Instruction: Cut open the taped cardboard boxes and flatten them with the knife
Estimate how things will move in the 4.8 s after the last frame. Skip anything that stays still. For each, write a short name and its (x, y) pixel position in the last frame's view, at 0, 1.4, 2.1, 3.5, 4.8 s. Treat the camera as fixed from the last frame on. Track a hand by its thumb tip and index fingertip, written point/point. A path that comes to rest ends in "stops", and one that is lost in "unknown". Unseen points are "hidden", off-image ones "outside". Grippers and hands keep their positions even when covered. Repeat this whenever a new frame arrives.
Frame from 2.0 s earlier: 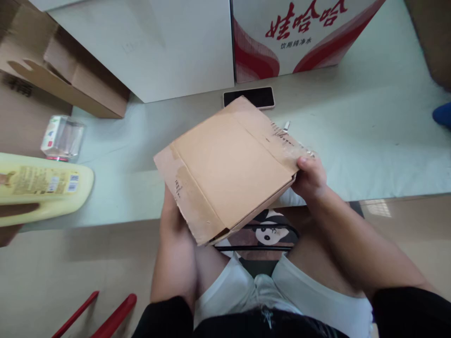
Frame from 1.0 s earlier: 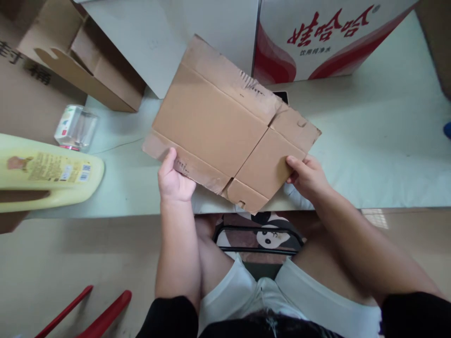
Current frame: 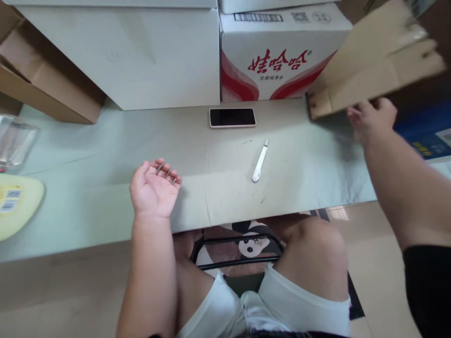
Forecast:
brown cardboard box: (46, 75) outside (161, 172) (202, 143) (188, 171)
left hand: (145, 160)/(156, 163) (77, 173)/(80, 191) (40, 182)/(106, 156) (133, 154)/(146, 149) unknown

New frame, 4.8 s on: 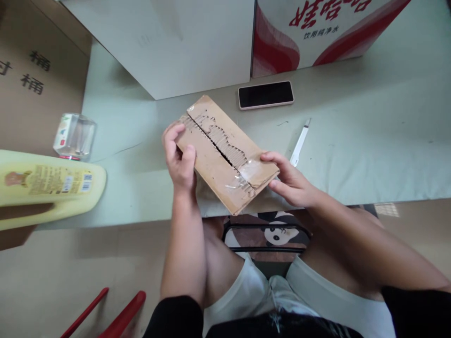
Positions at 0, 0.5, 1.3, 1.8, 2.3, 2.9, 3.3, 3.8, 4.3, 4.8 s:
brown cardboard box: (221, 155) (225, 154) (240, 142) (237, 137) (236, 136) (238, 136) stops
white utility knife: (300, 143) (300, 143) (305, 145) (311, 146) (360, 195) (332, 202) (322, 202) (321, 198) (356, 204) (342, 150)
right hand: (266, 187)/(254, 161) (287, 160)/(281, 153) (294, 165)/(295, 158) (313, 161)/(310, 146) (339, 217)/(333, 189) (314, 202)/(299, 195) (305, 198)/(293, 198) (304, 195)/(292, 192) (319, 191)/(305, 190) (321, 157)/(315, 151)

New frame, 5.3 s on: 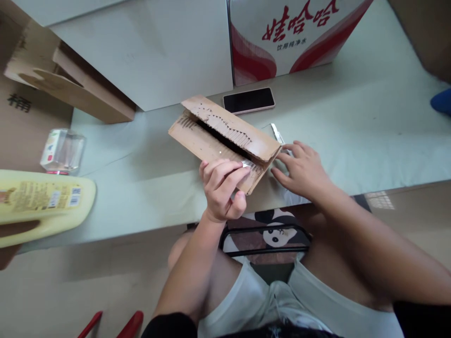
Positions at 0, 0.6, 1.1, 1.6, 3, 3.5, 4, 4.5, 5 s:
brown cardboard box: (225, 141) (213, 140) (206, 140) (219, 137) (236, 146) (234, 167) (230, 161) (215, 147) (227, 138)
white utility knife: (279, 138) (281, 147) stops
left hand: (241, 193)/(252, 170) (210, 189)/(225, 176) (198, 185)/(205, 177) (190, 164)/(197, 152) unknown
right hand: (273, 167)/(272, 158) (254, 173)/(254, 163) (255, 176)/(250, 156) (254, 182)/(260, 164) (297, 146)/(287, 133) (292, 149)/(281, 142) (305, 135)/(299, 128) (284, 146)/(288, 138) (276, 163)/(278, 165)

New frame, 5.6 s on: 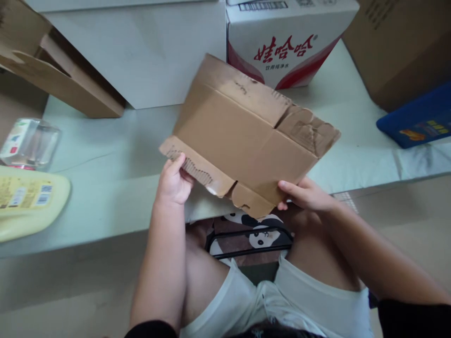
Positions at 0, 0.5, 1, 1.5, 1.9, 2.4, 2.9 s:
brown cardboard box: (245, 139) (416, 90) hidden hidden hidden hidden hidden
brown cardboard box: (60, 73) (60, 73) (60, 73) (60, 73) (43, 61) (78, 117) (228, 153)
left hand: (185, 152)/(182, 150) (191, 156)/(186, 151) (187, 146)/(185, 144) (152, 156)/(155, 157) (121, 160)/(124, 163) (65, 163)/(96, 160) (136, 160)/(169, 153)
right hand: (280, 183)/(279, 199) (378, 144)/(389, 153) (322, 77)/(326, 71) (249, 98)/(246, 95) (61, 108)/(53, 105) (101, 142)/(102, 147) (251, 154)/(269, 132)

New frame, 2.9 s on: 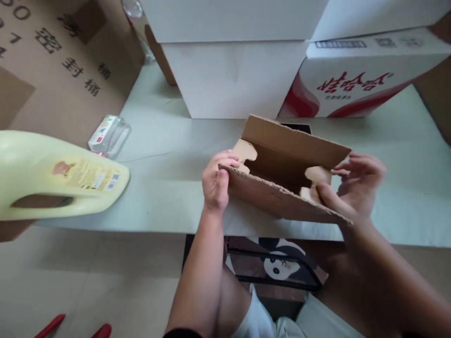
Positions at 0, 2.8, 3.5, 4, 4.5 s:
brown cardboard box: (283, 174) (268, 184) (257, 181) (259, 176) (262, 171)
white utility knife: (319, 180) (319, 180) (315, 181) (355, 178) (372, 221)
left hand: (217, 170)/(238, 167) (242, 165)/(240, 153) (239, 165)/(239, 155) unknown
right hand: (316, 181)/(343, 163) (315, 208)/(301, 192) (322, 194)/(320, 184) (360, 193)/(351, 183) (374, 228)/(370, 232)

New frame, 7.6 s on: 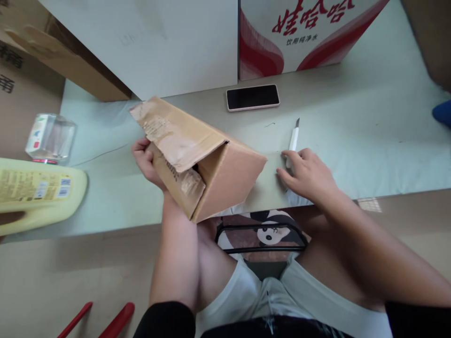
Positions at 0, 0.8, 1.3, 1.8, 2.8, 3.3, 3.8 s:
brown cardboard box: hidden (240, 141) (237, 134) (240, 132) (246, 137) (249, 148) (222, 143)
right hand: (280, 167)/(284, 155) (280, 187)/(278, 147) (269, 179)/(270, 152) (269, 170)/(270, 162) (294, 154)/(276, 155) (303, 153)/(286, 153) (298, 148)/(291, 151)

